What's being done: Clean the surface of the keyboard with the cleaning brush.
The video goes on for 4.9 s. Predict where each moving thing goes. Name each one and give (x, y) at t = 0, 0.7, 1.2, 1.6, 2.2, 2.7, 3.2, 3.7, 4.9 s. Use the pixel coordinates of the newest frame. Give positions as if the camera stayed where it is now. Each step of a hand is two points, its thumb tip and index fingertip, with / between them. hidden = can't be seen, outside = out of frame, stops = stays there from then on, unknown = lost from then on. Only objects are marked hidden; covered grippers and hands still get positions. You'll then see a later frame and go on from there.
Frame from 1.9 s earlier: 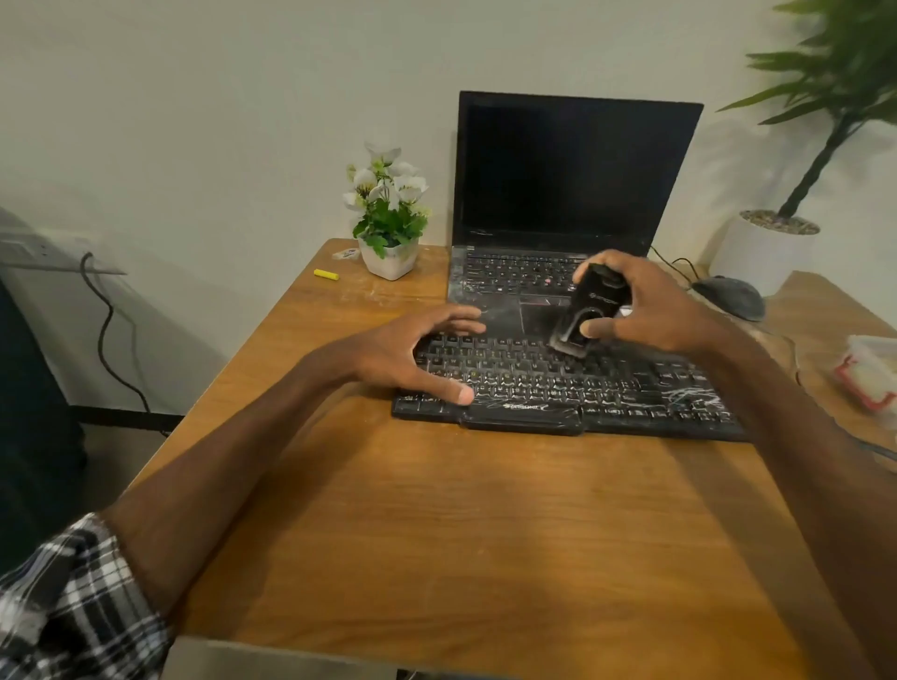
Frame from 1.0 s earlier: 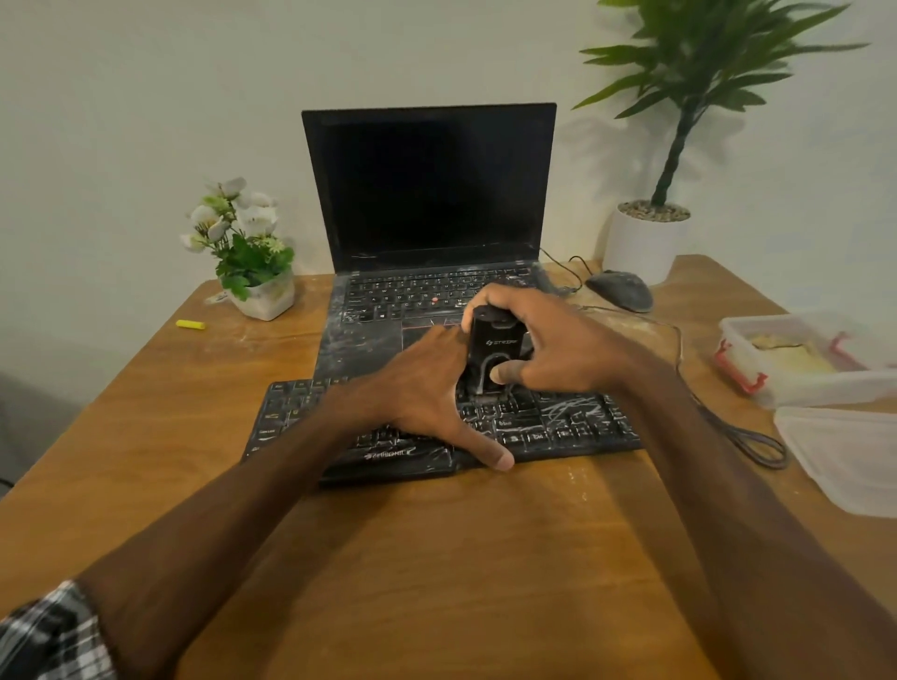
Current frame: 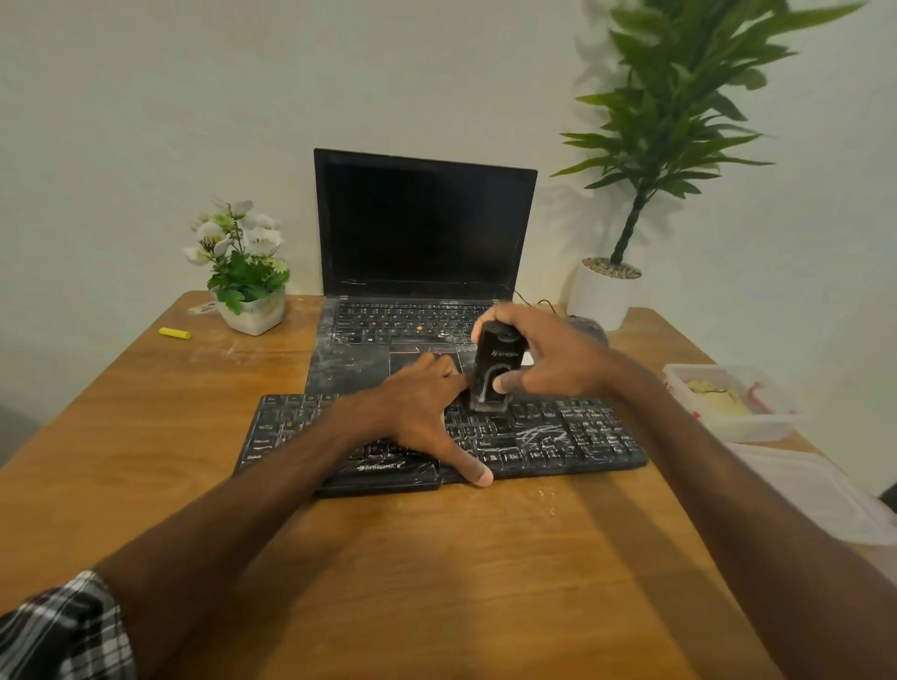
black cleaning brush: (496, 366) (549, 370) (539, 385) (539, 385) (552, 379) (542, 362) (563, 374) (566, 370) (582, 378)
left hand: (484, 477)/(479, 389) (482, 477)/(483, 379) (483, 475)/(482, 380) (482, 475)/(483, 379) (482, 474)/(483, 379) (492, 473)/(488, 376) (538, 470)/(517, 388) (545, 475)/(509, 405) (540, 471)/(506, 409)
right hand: (494, 386)/(478, 335) (551, 394)/(528, 346) (544, 407)/(518, 357) (542, 407)/(520, 359) (551, 401)/(533, 353) (542, 382)/(522, 335) (565, 396)/(542, 349) (567, 389)/(549, 343) (582, 399)/(569, 351)

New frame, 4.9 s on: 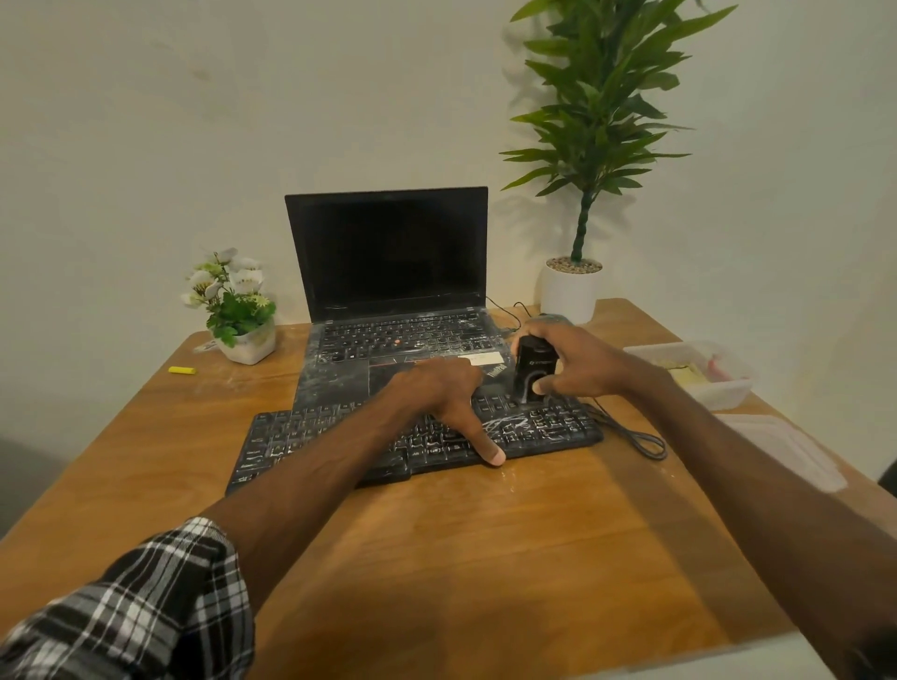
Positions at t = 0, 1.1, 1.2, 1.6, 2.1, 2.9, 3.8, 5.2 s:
black cleaning brush: (534, 369) (572, 357) (572, 364) (585, 370) (572, 376) (542, 387) (519, 388) (517, 390)
right hand: (536, 388)/(520, 346) (571, 380)/(565, 337) (572, 387)/(566, 345) (584, 393)/(578, 347) (571, 399)/(565, 352) (540, 413)/(532, 367) (512, 415)/(516, 363) (513, 414)/(499, 366)

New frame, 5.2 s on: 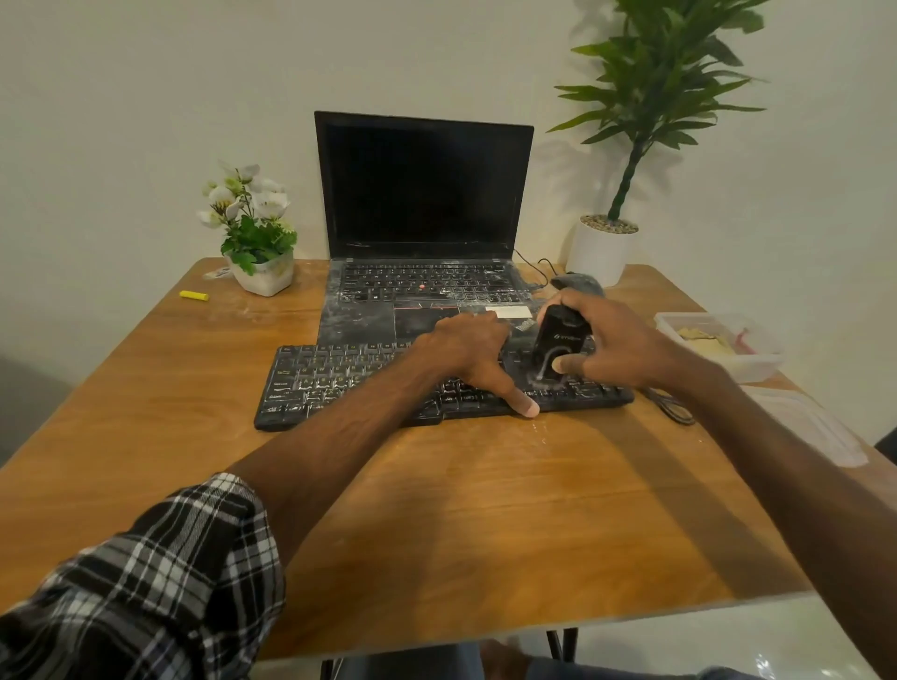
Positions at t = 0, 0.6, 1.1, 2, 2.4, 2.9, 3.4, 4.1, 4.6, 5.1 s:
black cleaning brush: (558, 344) (566, 351) (562, 340) (527, 336) (496, 338) (513, 334) (454, 342) (471, 344) (515, 337) (458, 342)
left hand: (535, 412)/(501, 355) (535, 412)/(503, 357) (533, 413)/(502, 352) (394, 428)/(387, 334) (350, 427)/(353, 333) (350, 422)/(349, 329) (347, 422)/(349, 333) stops
right hand: (552, 367)/(541, 318) (564, 376)/(548, 325) (550, 363)/(556, 305) (525, 354)/(528, 297) (492, 359)/(491, 303) (509, 357)/(512, 299) (451, 362)/(456, 305) (466, 365)/(470, 307) (508, 356)/(521, 299) (452, 365)/(458, 306)

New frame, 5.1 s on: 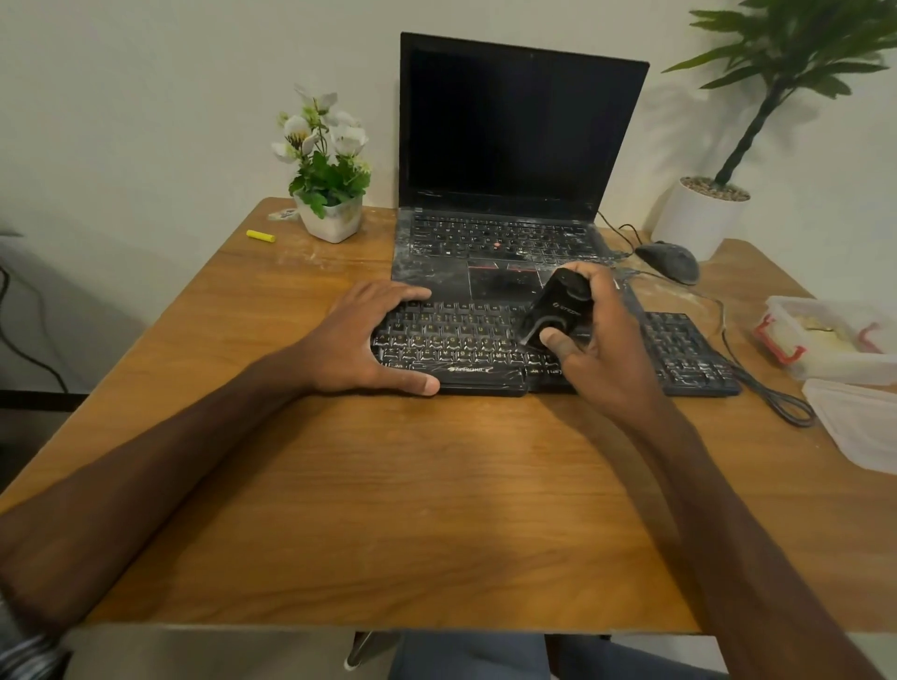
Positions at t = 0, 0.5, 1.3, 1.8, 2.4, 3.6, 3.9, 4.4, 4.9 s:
black cleaning brush: (555, 308) (543, 309) (540, 303) (495, 301) (481, 309) (498, 283) (466, 303) (477, 286) (457, 290)
right hand: (544, 333)/(560, 268) (536, 334)/(544, 267) (528, 326)/(543, 261) (484, 325)/(498, 260) (475, 336)/(475, 266) (487, 307)/(509, 244) (461, 325)/(462, 262) (467, 310)/(482, 244) (453, 317)/(454, 252)

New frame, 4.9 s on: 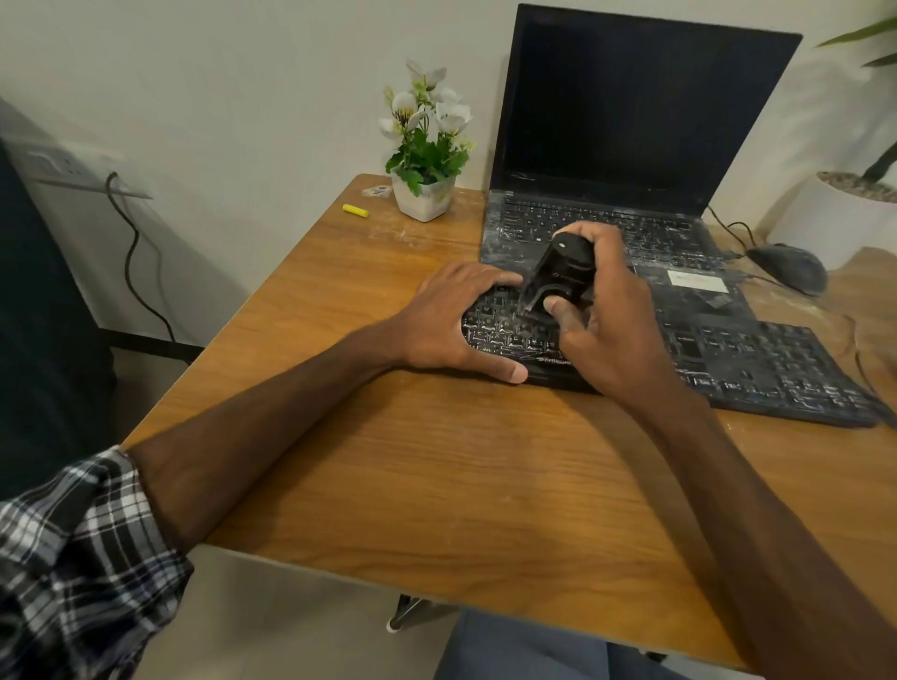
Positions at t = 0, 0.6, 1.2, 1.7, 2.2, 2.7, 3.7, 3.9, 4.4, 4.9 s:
black cleaning brush: (558, 278) (542, 287) (538, 281) (525, 283) (536, 259) (503, 282) (518, 271) (497, 278) (455, 282) (490, 272)
left hand: (522, 370)/(519, 277) (521, 370)/(516, 278) (453, 364)/(457, 270) stops
right hand: (549, 306)/(561, 238) (535, 311)/(547, 245) (532, 309)/(527, 240) (517, 309)/(517, 244) (522, 282)/(545, 220) (492, 308)/(494, 240) (506, 297)/(514, 234) (485, 306)/(486, 239) (447, 306)/(443, 239) (479, 302)/(481, 236)

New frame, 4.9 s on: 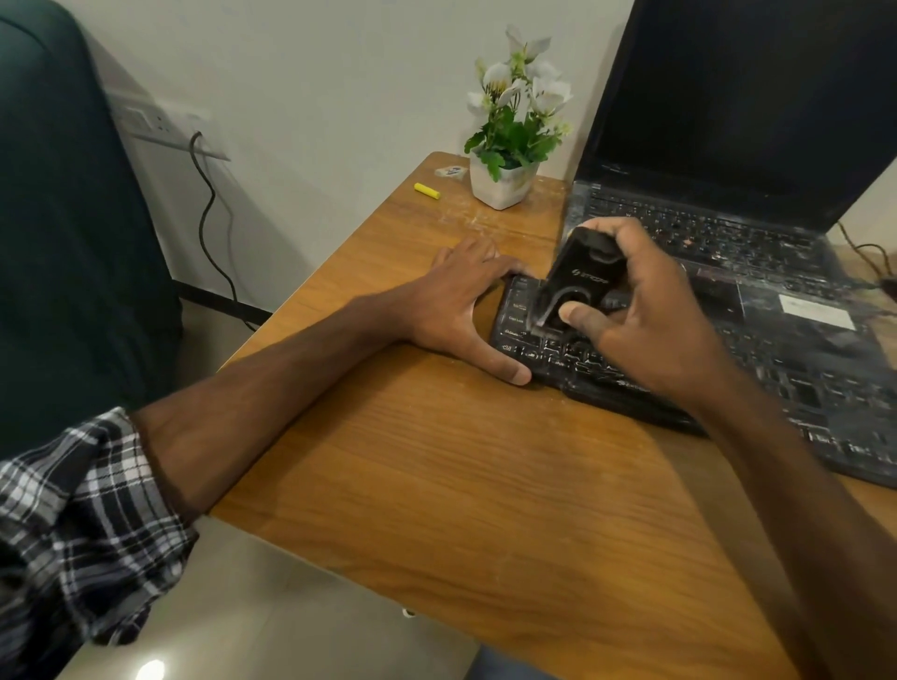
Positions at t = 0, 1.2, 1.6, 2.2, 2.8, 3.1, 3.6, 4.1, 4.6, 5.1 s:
black cleaning brush: (577, 279) (519, 283) (577, 270) (529, 280) (547, 263) (527, 289) (566, 278) (584, 299) (643, 291) (600, 297)
left hand: (525, 370)/(531, 275) (529, 369)/(531, 266) (517, 378)/(533, 268) (528, 373)/(539, 265) (522, 373)/(539, 273) (523, 372)/(540, 266) (519, 370)/(538, 272) (517, 371)/(539, 274) (521, 372)/(541, 272) (580, 393)/(582, 285)
right hand: (559, 310)/(573, 236) (510, 311)/(522, 238) (557, 291)/(584, 219) (514, 305)/(515, 237) (534, 293)/(531, 216) (514, 316)/(507, 246) (557, 305)/(540, 240) (567, 328)/(566, 260) (628, 320)/(621, 243) (584, 325)/(587, 261)

